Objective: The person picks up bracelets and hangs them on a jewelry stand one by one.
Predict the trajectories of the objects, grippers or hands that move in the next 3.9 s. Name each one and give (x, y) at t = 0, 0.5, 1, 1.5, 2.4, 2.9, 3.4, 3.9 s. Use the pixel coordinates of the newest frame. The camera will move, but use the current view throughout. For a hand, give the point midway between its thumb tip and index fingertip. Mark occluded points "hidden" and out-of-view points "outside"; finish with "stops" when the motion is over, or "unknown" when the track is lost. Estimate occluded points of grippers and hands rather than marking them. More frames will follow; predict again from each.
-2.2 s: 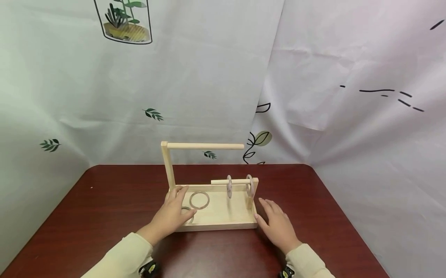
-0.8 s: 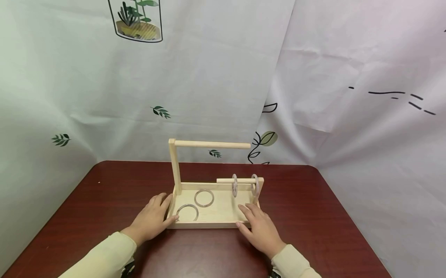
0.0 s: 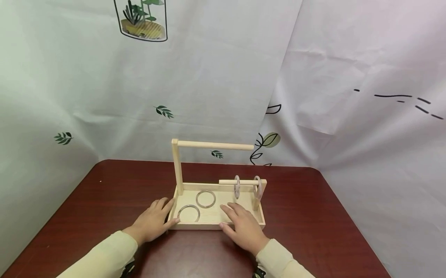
right hand: (217, 217) (206, 209) (196, 201) (192, 196) (194, 199) (198, 203) (200, 205) (201, 207)

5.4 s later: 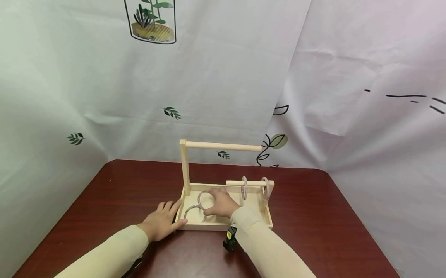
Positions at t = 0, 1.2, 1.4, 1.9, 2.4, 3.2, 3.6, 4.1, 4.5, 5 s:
pale translucent bangle: (207, 201) (205, 203) (208, 202) (214, 193) (224, 180) (247, 165) (257, 161) (263, 156) (261, 152) (258, 150)
right hand: (201, 205) (198, 207) (200, 206) (206, 196) (217, 182) (242, 166) (253, 161) (258, 156) (257, 152) (255, 151)

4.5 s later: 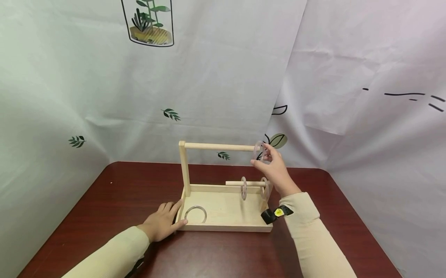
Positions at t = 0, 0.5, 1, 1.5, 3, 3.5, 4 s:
pale translucent bangle: (260, 152) (256, 150) (253, 148) (249, 151) (224, 153) (215, 152) (208, 152)
right hand: (255, 153) (254, 151) (251, 149) (246, 150) (220, 154) (210, 155) (203, 153)

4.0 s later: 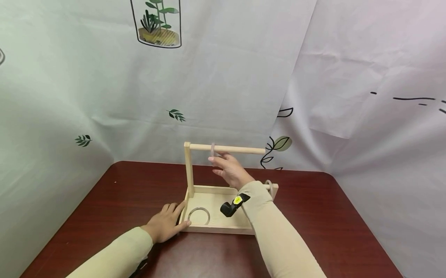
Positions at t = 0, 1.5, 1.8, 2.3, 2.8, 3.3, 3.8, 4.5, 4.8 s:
pale translucent bangle: (213, 153) (201, 154) stops
right hand: (208, 154) (195, 154) (195, 154) (195, 154) (196, 156) (198, 160) (199, 171) (192, 194) (192, 200)

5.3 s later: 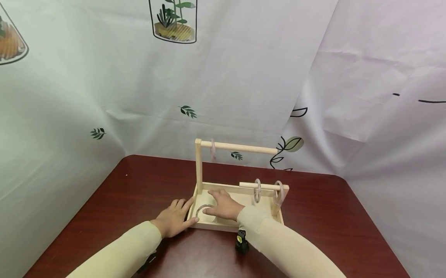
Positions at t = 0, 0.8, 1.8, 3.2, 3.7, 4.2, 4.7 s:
pale translucent bangle: (206, 214) (206, 214) (207, 213) (208, 211) (207, 208) (207, 201) (209, 200)
right hand: (202, 204) (200, 211) (201, 212) (204, 215) (204, 212) (203, 206) (203, 202)

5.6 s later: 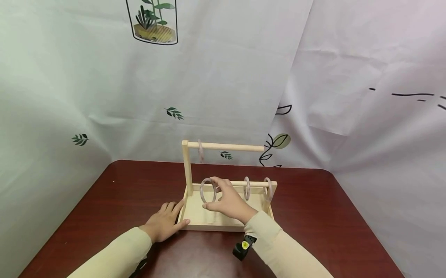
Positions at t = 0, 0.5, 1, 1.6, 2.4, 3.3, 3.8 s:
pale translucent bangle: (208, 191) (218, 184) (235, 172) (252, 165) (266, 157) (257, 153) (255, 151)
right hand: (201, 194) (211, 185) (231, 173) (249, 164) (261, 156) (255, 152) (252, 151)

